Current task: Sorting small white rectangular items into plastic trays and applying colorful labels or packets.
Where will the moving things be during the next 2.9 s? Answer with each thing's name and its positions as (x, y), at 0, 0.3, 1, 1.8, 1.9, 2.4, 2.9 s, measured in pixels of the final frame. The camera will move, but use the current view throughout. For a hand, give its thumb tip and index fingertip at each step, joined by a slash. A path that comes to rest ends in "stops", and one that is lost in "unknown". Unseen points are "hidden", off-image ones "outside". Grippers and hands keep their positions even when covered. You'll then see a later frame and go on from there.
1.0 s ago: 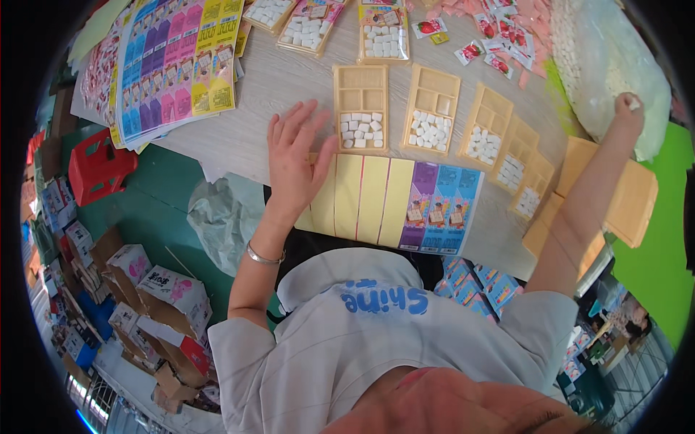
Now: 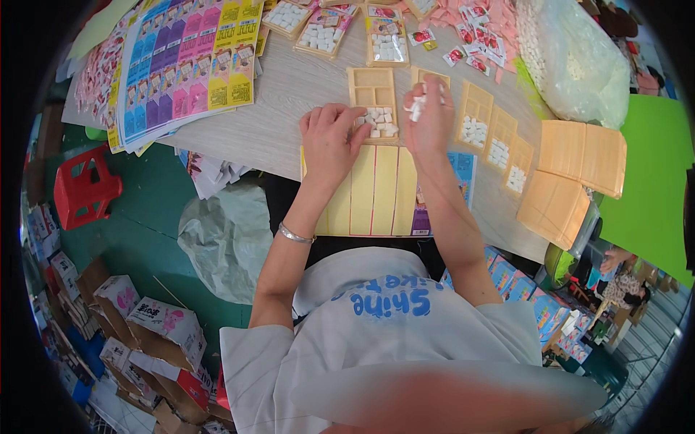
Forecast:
handful of small white rectangular pieces: (418, 106) (433, 131) (396, 136) (386, 121) (379, 127) (409, 135) (397, 148)
left hand: (369, 126)/(362, 114) (370, 120)/(367, 112) (361, 135)/(359, 126) (360, 139)/(363, 124) (359, 139)/(361, 123) (367, 140)/(372, 118) (389, 152)/(384, 144)
right hand: (430, 76)/(421, 75) (448, 105)/(437, 104) (386, 131)/(387, 118) (374, 119)/(373, 109) (374, 126)/(372, 115) (399, 117)/(386, 112) (390, 132)/(369, 123)

